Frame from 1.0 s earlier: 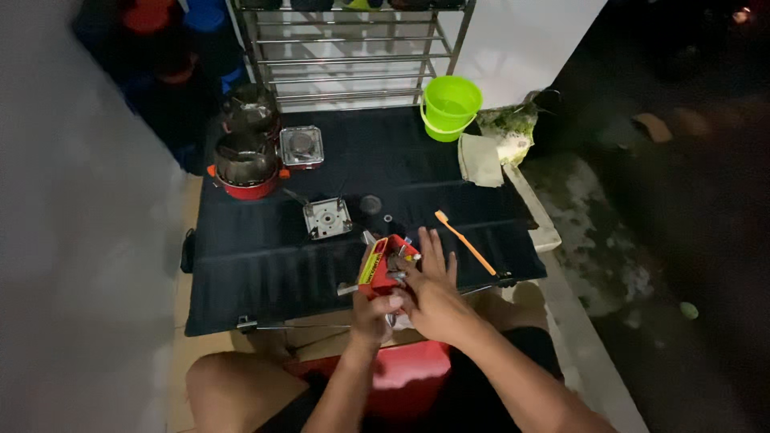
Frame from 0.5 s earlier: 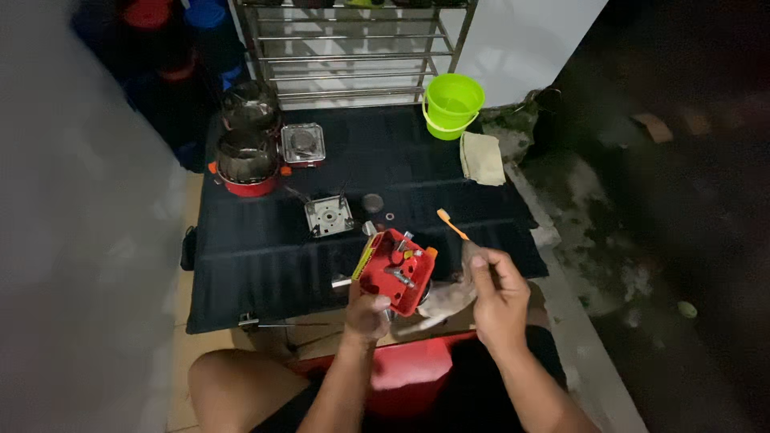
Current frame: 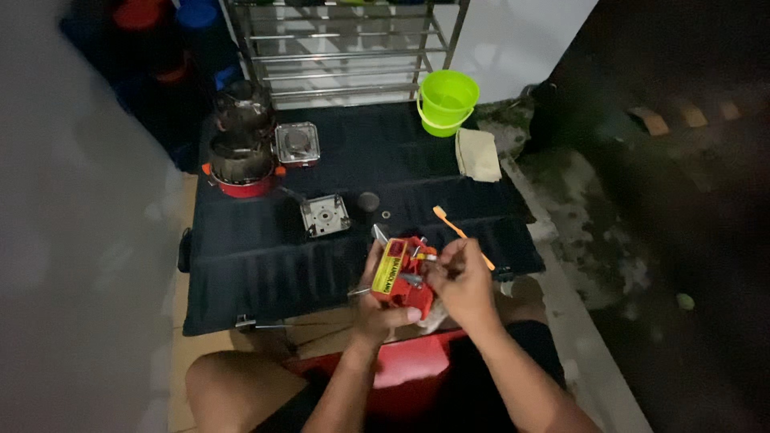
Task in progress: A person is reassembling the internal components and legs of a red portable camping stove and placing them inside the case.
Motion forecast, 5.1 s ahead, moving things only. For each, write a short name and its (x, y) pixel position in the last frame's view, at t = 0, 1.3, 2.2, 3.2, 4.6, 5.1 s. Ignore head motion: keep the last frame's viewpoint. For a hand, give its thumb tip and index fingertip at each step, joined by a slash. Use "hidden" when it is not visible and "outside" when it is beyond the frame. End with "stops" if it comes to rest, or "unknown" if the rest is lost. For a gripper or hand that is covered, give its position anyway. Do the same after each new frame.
stained white cleaning rag: (436, 315) (431, 327) (442, 307) (463, 338) (407, 325) (401, 330)
left hand: (421, 318)/(388, 237) (423, 307)/(401, 247) (403, 296)/(387, 231) (404, 306)/(404, 233) (401, 303)/(381, 237) (398, 296)/(388, 236)
right hand: (430, 271)/(443, 260) (438, 311)/(418, 289) (474, 286)/(482, 251) (478, 322)/(466, 313) (421, 314)/(404, 289) (378, 360)/(388, 276)

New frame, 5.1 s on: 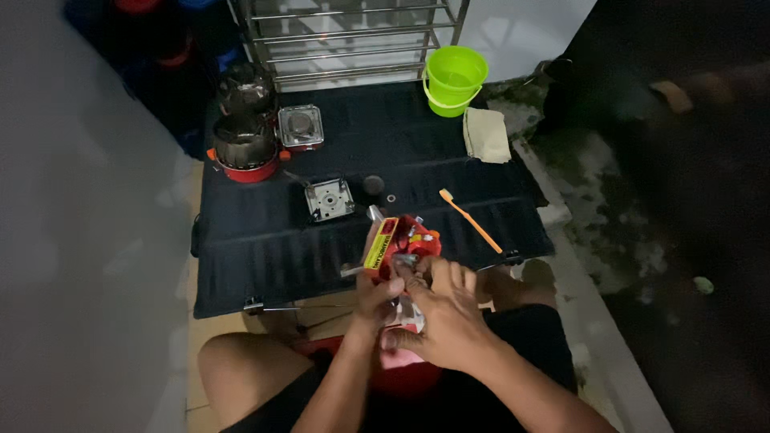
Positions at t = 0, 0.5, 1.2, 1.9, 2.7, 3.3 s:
red camping stove body with yellow label: (401, 248) (397, 249) (417, 268) (386, 249) (355, 256) (378, 260)
stained white cleaning rag: (407, 314) (400, 309) (443, 323) (390, 312) (383, 315) (406, 306)
left hand: (403, 280)/(394, 219) (390, 285)/(382, 226) (397, 286)/(408, 255) (413, 284)/(366, 219) (380, 277)/(366, 238) (362, 266)/(355, 228)
right hand: (384, 343)/(394, 260) (382, 322)/(394, 265) (468, 314)/(451, 301) (384, 264)/(401, 248) (372, 275)/(350, 252) (408, 258)/(396, 260)

